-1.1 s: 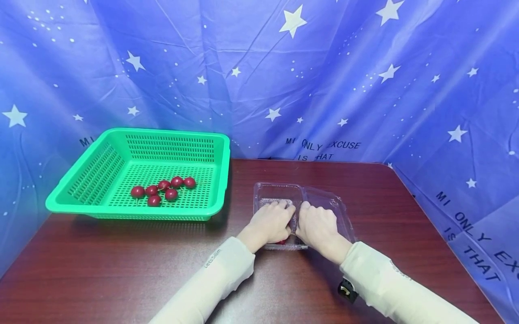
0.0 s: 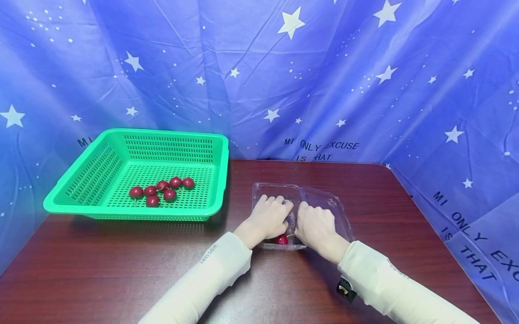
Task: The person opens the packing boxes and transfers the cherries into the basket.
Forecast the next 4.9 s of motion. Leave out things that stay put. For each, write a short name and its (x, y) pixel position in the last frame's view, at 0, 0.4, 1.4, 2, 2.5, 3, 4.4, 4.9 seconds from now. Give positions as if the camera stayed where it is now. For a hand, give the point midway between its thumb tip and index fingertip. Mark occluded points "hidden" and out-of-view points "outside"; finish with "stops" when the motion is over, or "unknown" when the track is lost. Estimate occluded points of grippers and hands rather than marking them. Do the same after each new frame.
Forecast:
red cherry: hidden hidden hidden hidden (210, 161) (194, 160) (178, 168) (180, 178)
left hand: (294, 214) (291, 204) (271, 185) (251, 171) (219, 163) (201, 162) (185, 170) (187, 181)

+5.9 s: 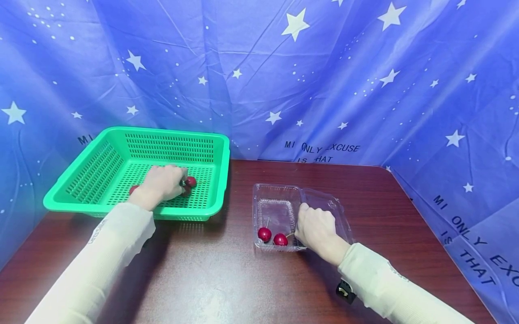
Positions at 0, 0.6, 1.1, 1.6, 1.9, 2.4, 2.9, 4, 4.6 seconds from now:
left hand: (189, 185) (188, 175) (190, 163) (222, 160) (239, 170) (258, 193) (275, 212) (279, 233) (278, 234)

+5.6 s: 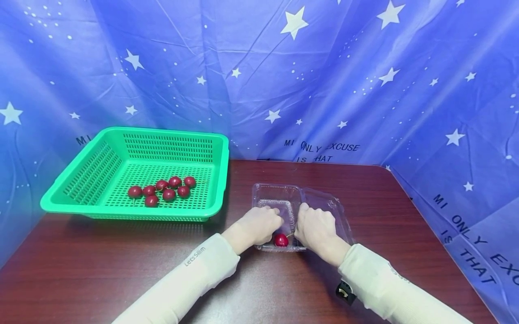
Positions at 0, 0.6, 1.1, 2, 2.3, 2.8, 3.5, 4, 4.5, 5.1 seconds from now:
left hand: (279, 230) (281, 230) (281, 227) (282, 220) (282, 216) (281, 209) (270, 188) (260, 175) (240, 167) (211, 162)

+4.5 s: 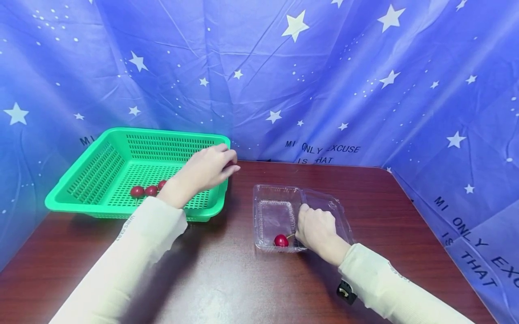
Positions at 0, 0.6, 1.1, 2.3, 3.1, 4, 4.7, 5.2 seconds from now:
red cherry: hidden (200, 160) (184, 168) (176, 174) hidden hidden hidden (178, 179)
left hand: (242, 168) (212, 163) (193, 170) (188, 174) (190, 169) (209, 162) (238, 172) (267, 204)

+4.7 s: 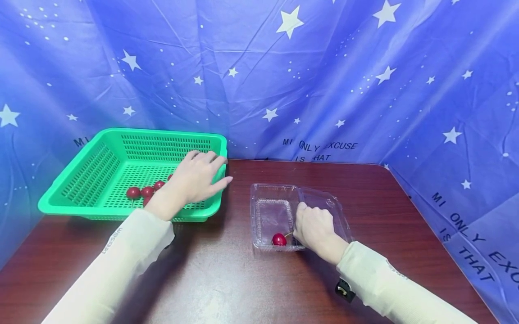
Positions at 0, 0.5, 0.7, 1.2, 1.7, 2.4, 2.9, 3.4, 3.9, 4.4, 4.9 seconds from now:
red cherry: (278, 239) (278, 239) (278, 239) (278, 239) (278, 239) (279, 239) (278, 236) (278, 235) (278, 233) (279, 229) (280, 223)
left hand: (234, 172) (264, 203) (271, 213) (282, 228) (284, 241) (288, 244) (287, 241) (286, 239) (286, 235) (285, 231) (287, 227)

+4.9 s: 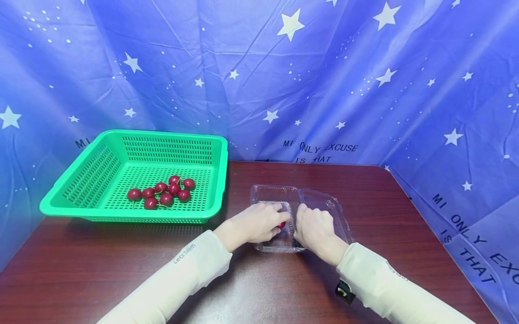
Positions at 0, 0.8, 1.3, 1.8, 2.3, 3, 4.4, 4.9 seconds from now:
red cherry: (281, 224) (276, 212) (269, 198) (256, 183) (242, 171) (215, 160) (173, 165) (165, 173)
left hand: (288, 228) (285, 214) (279, 201) (267, 187) (253, 175) (227, 163) (184, 169) (176, 174)

